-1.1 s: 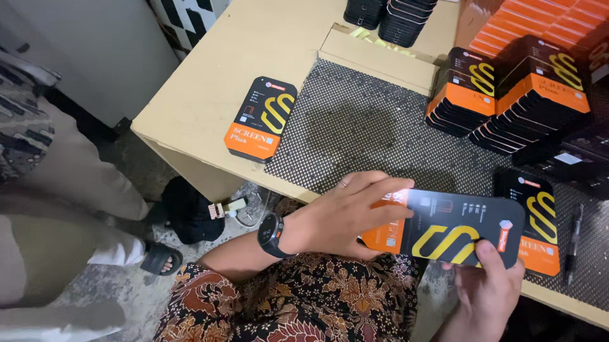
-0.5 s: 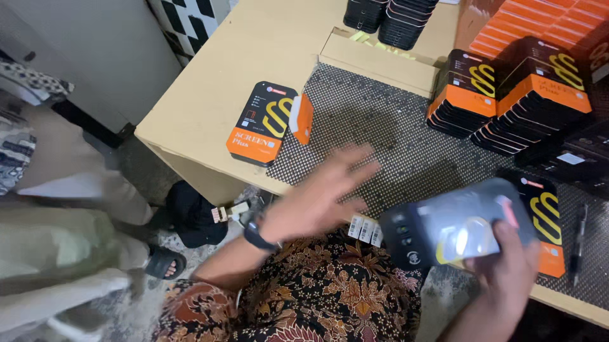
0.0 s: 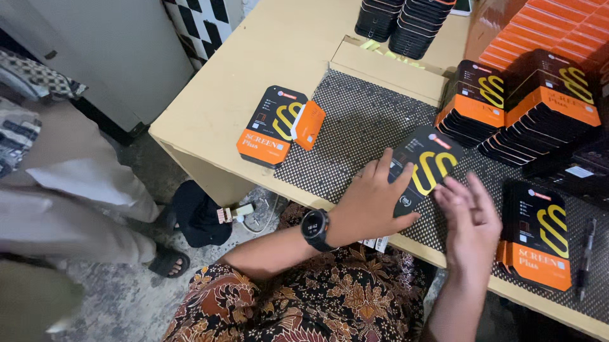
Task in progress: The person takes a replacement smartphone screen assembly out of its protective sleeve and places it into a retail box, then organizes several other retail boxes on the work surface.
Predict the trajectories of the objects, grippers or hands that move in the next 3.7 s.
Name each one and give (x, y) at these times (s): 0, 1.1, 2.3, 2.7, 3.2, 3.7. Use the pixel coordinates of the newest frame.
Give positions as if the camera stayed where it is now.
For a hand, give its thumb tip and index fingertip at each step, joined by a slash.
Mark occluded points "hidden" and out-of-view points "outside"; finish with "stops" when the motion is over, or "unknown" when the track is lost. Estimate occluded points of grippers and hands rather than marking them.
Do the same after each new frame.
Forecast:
black retail box with yellow logo: (423, 171) (396, 177) stops
white and orange insert card: hidden (414, 188) (375, 160) stops
phone screen with printed film: hidden (419, 183) (419, 183) (419, 183) (421, 182) (476, 162)
left hand: (419, 223)/(410, 170) (361, 178)/(365, 153) (377, 216)/(378, 183) (377, 216)/(376, 182) (375, 216)/(378, 180) (397, 238)/(407, 213)
right hand: (455, 200)/(471, 177) (424, 194)/(438, 168) (441, 151)/(437, 152) (441, 155)/(444, 158) (446, 138)/(449, 151) (520, 116)/(521, 111)

